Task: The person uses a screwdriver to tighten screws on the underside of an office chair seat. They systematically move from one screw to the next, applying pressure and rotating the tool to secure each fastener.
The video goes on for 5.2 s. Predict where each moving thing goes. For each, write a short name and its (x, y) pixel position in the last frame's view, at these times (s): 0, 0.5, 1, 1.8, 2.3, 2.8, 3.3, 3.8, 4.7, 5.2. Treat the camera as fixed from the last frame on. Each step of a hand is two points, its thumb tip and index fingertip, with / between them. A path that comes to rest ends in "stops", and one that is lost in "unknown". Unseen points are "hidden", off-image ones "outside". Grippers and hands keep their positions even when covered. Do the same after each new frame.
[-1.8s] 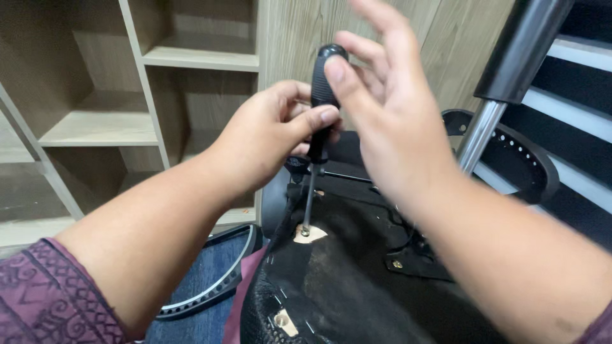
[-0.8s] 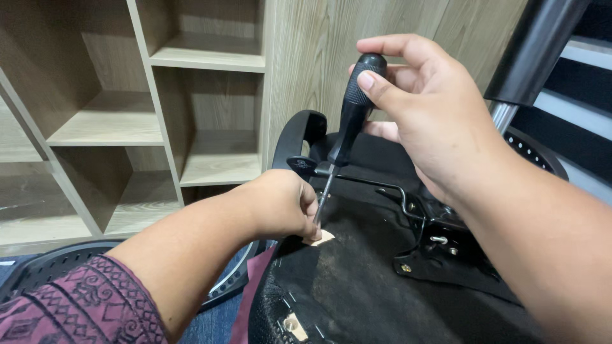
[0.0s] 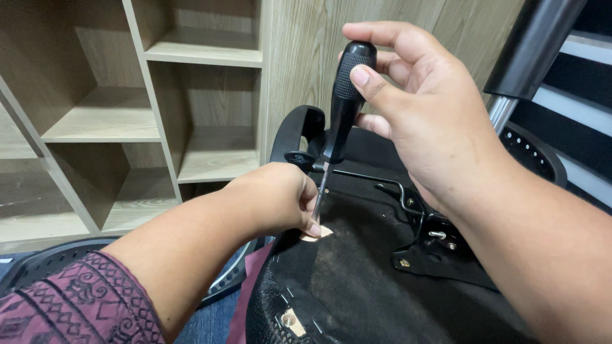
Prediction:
left hand: (315, 238)/(302, 225) (312, 236)/(310, 228) (313, 237)/(310, 231) (318, 235)/(316, 229) (320, 230)/(315, 221) (320, 229)/(312, 215) (319, 229)/(309, 219) (318, 238)/(306, 222) (323, 235)/(313, 217) (320, 231)/(312, 214)
right hand: (355, 76)/(344, 33) (343, 69)/(334, 43) (351, 49)/(374, 45) (343, 69)/(359, 55) (360, 84)/(353, 32) (343, 95)/(346, 31) (343, 91)/(347, 31) (366, 64)/(361, 40) (362, 69)/(356, 31) (358, 74)/(354, 32)

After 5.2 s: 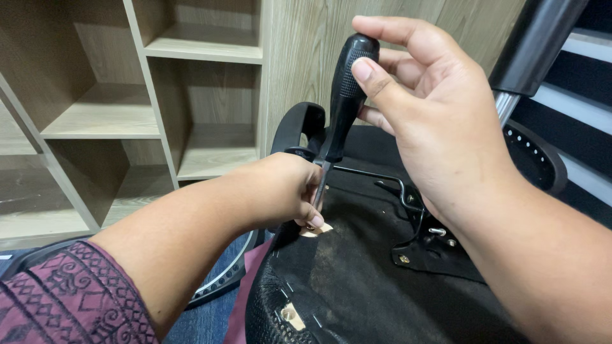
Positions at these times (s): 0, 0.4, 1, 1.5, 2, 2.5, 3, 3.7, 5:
black-handled screwdriver: (339, 128) (337, 132) (333, 136) (342, 133) (331, 130) (336, 124) (330, 131) (316, 134) (327, 131)
left hand: (319, 229)/(310, 211) (319, 232)/(310, 215) (313, 235)/(313, 227) (316, 236)/(317, 228) (316, 228)/(320, 219) (321, 220)/(321, 215) (309, 234)/(312, 227) (303, 231)/(306, 220) (314, 241)/(303, 224)
right hand: (360, 69)/(357, 25) (357, 61)/(354, 36) (331, 59)/(353, 51) (363, 50)/(361, 47) (349, 73)/(341, 38) (349, 79)/(350, 29) (354, 63)/(346, 33) (332, 70)/(323, 36) (343, 88)/(347, 34)

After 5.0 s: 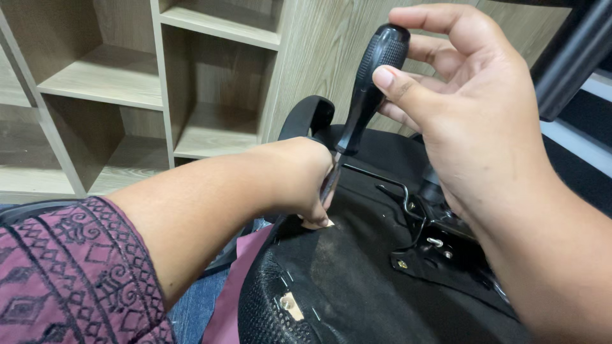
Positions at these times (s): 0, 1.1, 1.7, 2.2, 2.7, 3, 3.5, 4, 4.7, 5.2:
black-handled screwdriver: (359, 118) (356, 122) (355, 132) (352, 135) (350, 132) (352, 131) (355, 112) (358, 118) (360, 123) (363, 127)
short brass screw: hidden (314, 213) (301, 221) (301, 222) (305, 222) (303, 222) hidden hidden hidden hidden
left hand: (319, 230)/(310, 212) (308, 211)/(316, 203) (308, 210)/(318, 202) (307, 211)/(322, 207) (308, 213)/(324, 209) (317, 216)/(322, 213) (318, 212)/(324, 210) (317, 211)/(320, 210) (313, 220)/(314, 213) (311, 221)/(317, 214)
right hand: (385, 76)/(398, 20) (375, 89)/(404, 25) (393, 80)/(409, 24) (383, 87)/(401, 28) (397, 43)/(388, 42) (387, 36)/(381, 35) (386, 21)/(390, 11) (392, 40)/(381, 24) (396, 52)/(390, 34) (386, 53)/(387, 36)

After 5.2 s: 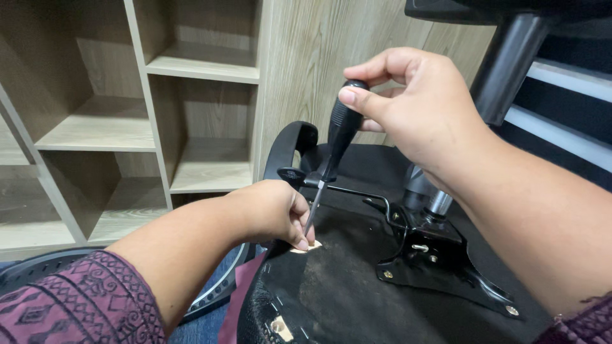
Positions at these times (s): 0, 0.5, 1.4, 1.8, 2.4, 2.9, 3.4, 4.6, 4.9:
black-handled screwdriver: (334, 159) (337, 160) (338, 157) (328, 163) (320, 158) (329, 155) (421, 242) (564, 278) (554, 283)
left hand: (303, 250)/(307, 242) (303, 248)/(307, 241) (300, 154)/(312, 157) (330, 164)/(331, 160) (329, 169)/(322, 160) (323, 159)/(336, 161) (333, 248)/(339, 246) (398, 238)/(400, 235) (397, 244)/(396, 247)
right hand: (343, 93)/(342, 77) (339, 95)/(356, 87) (357, 95)/(358, 77) (332, 103)/(348, 89) (329, 102)/(329, 77) (329, 106)/(357, 89) (423, 238)/(452, 209) (596, 326)/(577, 332) (594, 323)/(568, 326)

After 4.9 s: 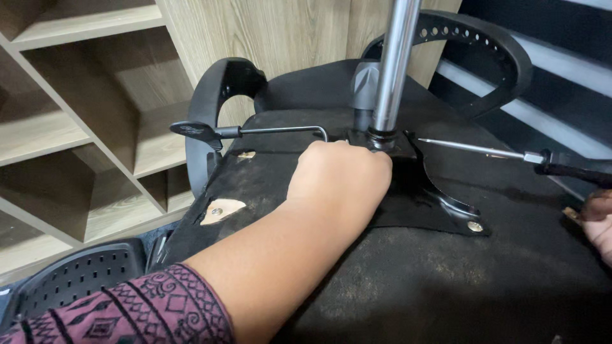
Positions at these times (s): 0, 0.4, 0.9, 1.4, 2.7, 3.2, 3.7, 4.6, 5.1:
black-handled screwdriver: (559, 165) (553, 170) (560, 160) outside outside outside outside outside outside
long brass screw: hidden hidden (404, 175) hidden outside outside outside outside outside
left hand: (363, 178)/(364, 182) (362, 174)/(365, 171) (384, 178)/(393, 179) (464, 260)/(464, 244) outside outside outside outside outside
right hand: (604, 195)/(576, 205) (605, 195)/(567, 204) outside/(585, 163) outside outside outside outside outside outside

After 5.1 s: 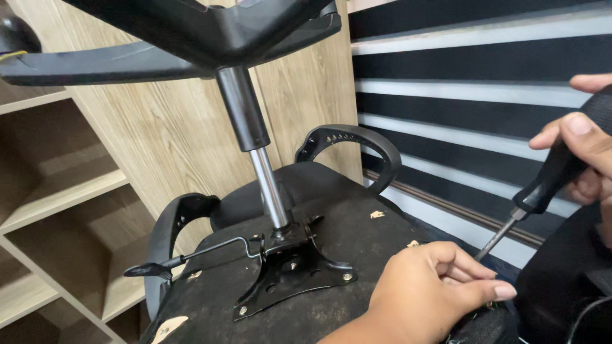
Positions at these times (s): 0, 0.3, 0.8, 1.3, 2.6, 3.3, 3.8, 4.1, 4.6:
black-handled screwdriver: (540, 189) (531, 184) (525, 193) (505, 195) (498, 196) (511, 177) (518, 182) (520, 180) (502, 177)
long brass screw: (490, 302) (491, 299) (492, 301) (487, 303) (482, 310) stops
left hand: (504, 292)/(488, 286) (498, 288)/(484, 279) (500, 290)/(474, 267) (492, 291)/(480, 278) (482, 298)/(473, 277) (480, 296)/(473, 286) (482, 295)/(479, 294) (482, 295)/(481, 292) (476, 291)/(480, 292)
right hand: (569, 121)/(541, 149) (543, 123)/(533, 125) (529, 127)/(513, 156) (501, 153)/(522, 109) (490, 185)/(523, 109) (508, 159)/(558, 69) (515, 155)/(560, 69) (518, 151)/(560, 70) (546, 102)/(516, 75)

